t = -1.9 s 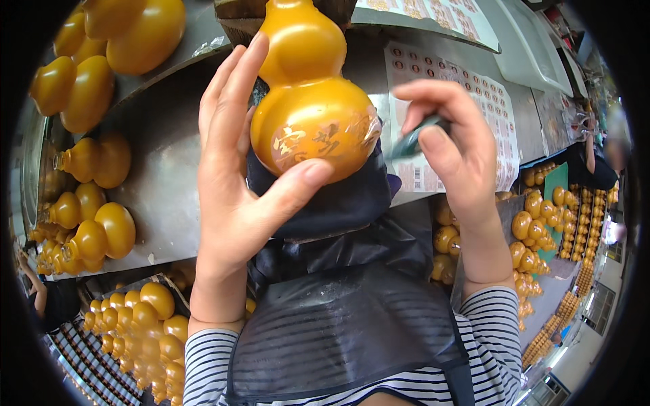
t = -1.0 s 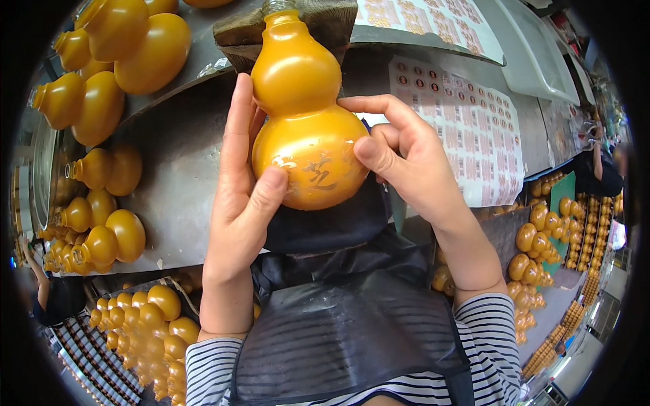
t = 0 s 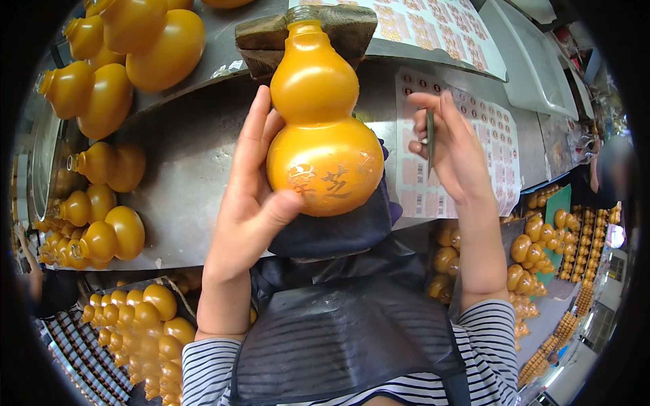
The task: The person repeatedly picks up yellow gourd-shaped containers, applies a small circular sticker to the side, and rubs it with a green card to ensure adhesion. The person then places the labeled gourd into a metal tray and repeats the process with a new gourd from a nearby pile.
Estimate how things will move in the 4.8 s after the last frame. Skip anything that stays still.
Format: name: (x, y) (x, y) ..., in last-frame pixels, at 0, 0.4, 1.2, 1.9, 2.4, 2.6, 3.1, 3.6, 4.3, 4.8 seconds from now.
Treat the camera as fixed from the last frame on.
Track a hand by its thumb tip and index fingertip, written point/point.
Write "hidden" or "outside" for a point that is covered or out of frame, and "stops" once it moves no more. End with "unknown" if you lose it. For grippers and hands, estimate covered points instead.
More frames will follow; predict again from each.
yellow gourd-shaped bottle: (320, 130) (319, 129) (317, 129) (324, 126) (323, 125) (325, 129) (293, 136) (288, 134) (318, 126) (278, 143)
green scraper card: (430, 140) (358, 122) (353, 119) (398, 161) (396, 161) (411, 158) (336, 260) (320, 209) (393, 129) (471, 180)
left hand: (294, 176)/(266, 92) (335, 209)/(271, 101) (331, 208)/(267, 101) (351, 212)/(254, 99) (352, 216)/(253, 101) (265, 220)/(266, 95) (220, 231)/(264, 96) (221, 206)/(256, 102) (360, 250)/(259, 82) (220, 136)/(225, 110)
right hand: (430, 103)/(410, 105) (359, 143)/(341, 79) (347, 121)/(333, 72) (396, 160)/(407, 146) (392, 140)/(402, 126) (390, 159)/(399, 149) (326, 231)/(302, 218) (334, 221)/(313, 230) (392, 128)/(404, 121) (467, 158)/(460, 163)

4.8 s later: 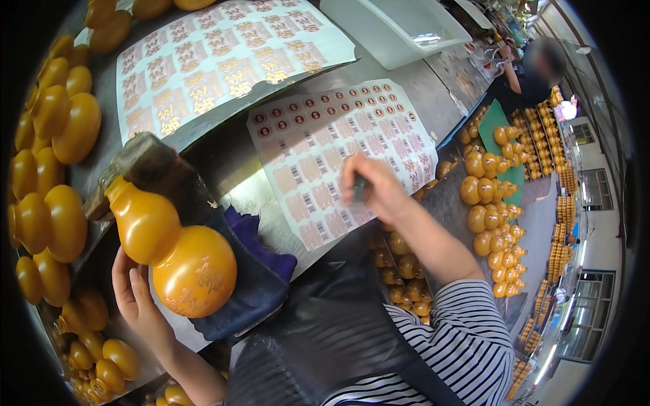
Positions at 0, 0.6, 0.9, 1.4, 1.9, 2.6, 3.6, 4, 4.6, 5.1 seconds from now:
yellow gourd-shaped bottle: (175, 249) (168, 264) (183, 243) stops
green scraper card: (359, 189) (356, 109) (336, 126) (227, 232) (217, 246) (213, 249) (223, 245) (142, 190) (121, 198) (174, 214)
small round blue sticker: hidden hidden hidden (151, 229) (159, 224) (156, 224) (158, 219) (165, 221) (168, 219) (165, 216)
left hand: (131, 268)/(126, 243) (125, 275)/(121, 252) (144, 249)/(123, 208) (140, 235)/(127, 201) (149, 227)/(132, 200) (149, 228)/(129, 200) (159, 228)/(130, 194) (171, 225)/(131, 195) (174, 227)/(133, 194) (146, 216)/(132, 193)
right hand: (344, 170)/(340, 177) (328, 99)/(331, 92) (340, 112)/(346, 111) (153, 214)/(165, 205) (153, 223)/(173, 207) (153, 229)/(173, 208) (154, 216)/(176, 203) (142, 190)/(109, 164) (131, 197)/(94, 194) (204, 245)/(200, 238)

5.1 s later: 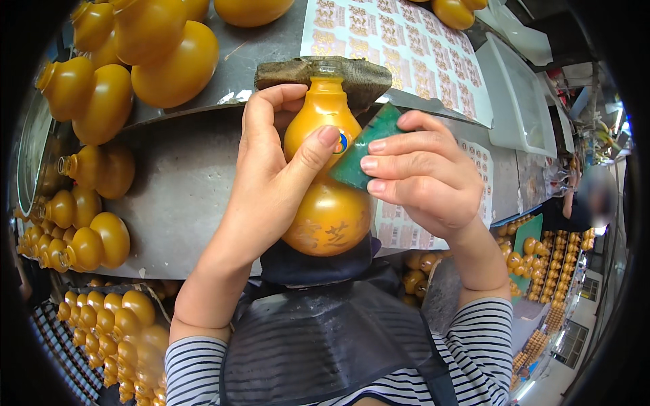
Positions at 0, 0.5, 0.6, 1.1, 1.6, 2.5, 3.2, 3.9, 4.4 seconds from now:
yellow gourd-shaped bottle: (326, 178) (326, 177) (327, 181) (324, 178) (312, 181) (490, 271) stops
yellow gourd-shaped bottle: outside outside outside outside outside outside outside hidden (31, 137)
green scraper card: (368, 150) (373, 97) (337, 111) (360, 165) (398, 124) (486, 277) (496, 266) (491, 210) hidden
small round blue sticker: (339, 143) (334, 147) (334, 148) (334, 142) (316, 177) hidden hidden hidden hidden
left hand: (332, 130)/(300, 97) (350, 160)/(299, 99) (350, 161)/(299, 100) (269, 101)/(304, 93) (284, 125)/(282, 96) (301, 178)/(301, 161) outside unknown
right hand: (377, 193)/(385, 187) (359, 106)/(349, 70) (338, 114)/(313, 78) (350, 167)/(346, 143) (395, 95)/(399, 82) (499, 266)/(496, 271) (514, 246)/(504, 248) (502, 176)/(491, 181) (498, 165)/(485, 175)

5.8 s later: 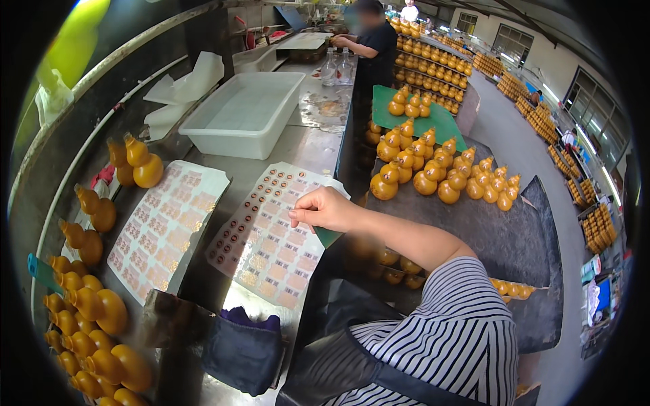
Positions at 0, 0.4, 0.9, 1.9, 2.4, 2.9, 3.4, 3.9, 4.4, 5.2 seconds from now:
yellow gourd-shaped bottle: hidden hidden hidden hidden hidden outside (205, 346) (208, 335) (202, 342) (203, 338)
green scraper card: (327, 234) (324, 238) (321, 231) (343, 191) hidden hidden hidden hidden hidden hidden
barcode label decal: hidden hidden hidden hidden (310, 262) (316, 259) (288, 260) (246, 306) (221, 354) (225, 353)
left hand: (132, 333)/(124, 327) (130, 345)/(124, 342) outside unknown
right hand: (293, 216)/(297, 227) (289, 220)/(293, 229) (287, 217)/(287, 224) (332, 161)/(320, 179) (333, 258)/(308, 250) (325, 257)/(321, 254) (291, 255)/(292, 257) (255, 305)/(250, 303) (247, 355)/(228, 352) (245, 354)/(213, 341)

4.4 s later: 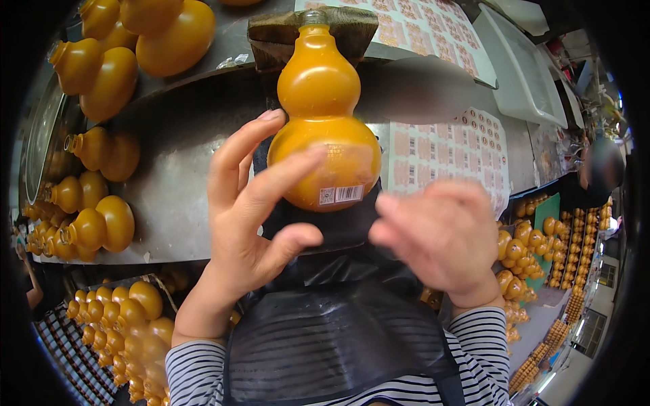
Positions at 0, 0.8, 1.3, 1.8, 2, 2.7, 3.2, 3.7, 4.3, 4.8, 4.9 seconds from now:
yellow gourd-shaped bottle: (322, 127) (322, 121) (324, 122) (323, 121) (320, 117) (323, 121) (326, 125) (315, 118) (297, 111) (316, 116) (316, 113)
green scraper card: hidden hidden (442, 130) (354, 101) (372, 208) (398, 183) (402, 171) (314, 232) (292, 183) (331, 213) (300, 228)
left hand: (334, 218)/(318, 145) (336, 207)/(330, 151) (354, 216)/(339, 140) (372, 215)/(282, 99) (304, 210)/(301, 126) (346, 213)/(299, 125) (350, 209)/(300, 130) (313, 226)/(306, 122) (337, 199)/(296, 118) (248, 176)/(288, 115) (257, 190)/(279, 107)
right hand: (365, 220)/(370, 194) (350, 209)/(352, 149) (449, 71)/(409, 74) (356, 129)/(330, 81) (370, 234)/(355, 240) (374, 197)/(386, 173) (391, 162)/(409, 123) (338, 247)/(330, 234) (290, 197)/(269, 162) (332, 232)/(320, 236) (329, 233)/(322, 234)

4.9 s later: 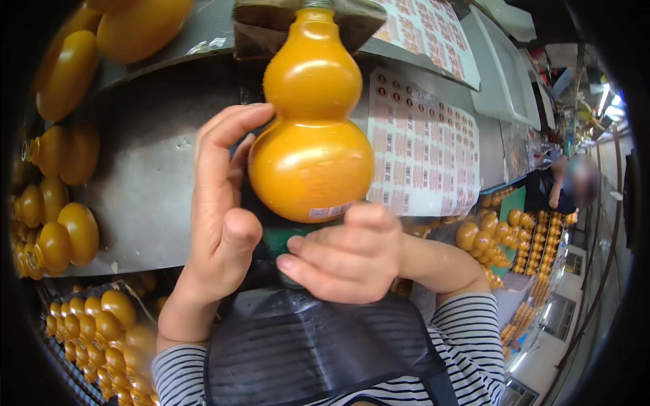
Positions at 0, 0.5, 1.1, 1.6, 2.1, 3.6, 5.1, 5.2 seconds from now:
yellow gourd-shaped bottle: (312, 124) (304, 127) (289, 137) (296, 128) (297, 116) (317, 121) (316, 119) (310, 118)
green scraper card: (284, 244) (398, 125) hidden hidden hidden hidden hidden hidden
barcode label decal: (333, 189) (314, 188) hidden hidden hidden hidden hidden hidden
gold character decal: hidden (446, 64) (446, 64) (452, 73) (403, 184) (318, 170) (324, 169) (319, 176)
left hand: (254, 231)/(260, 107) (261, 133)/(242, 70) (292, 227)/(290, 170) (283, 212)/(321, 141) (277, 201)/(257, 120) (306, 202)/(311, 142) (300, 155)/(266, 64) (290, 146)/(262, 56)
right hand: (315, 247)/(309, 250) (389, 127)/(399, 115) (449, 92)/(458, 61) (461, 88)/(461, 83) (404, 213)/(407, 192) (360, 184)/(358, 122) (361, 157)/(363, 120) (335, 151)/(344, 115)

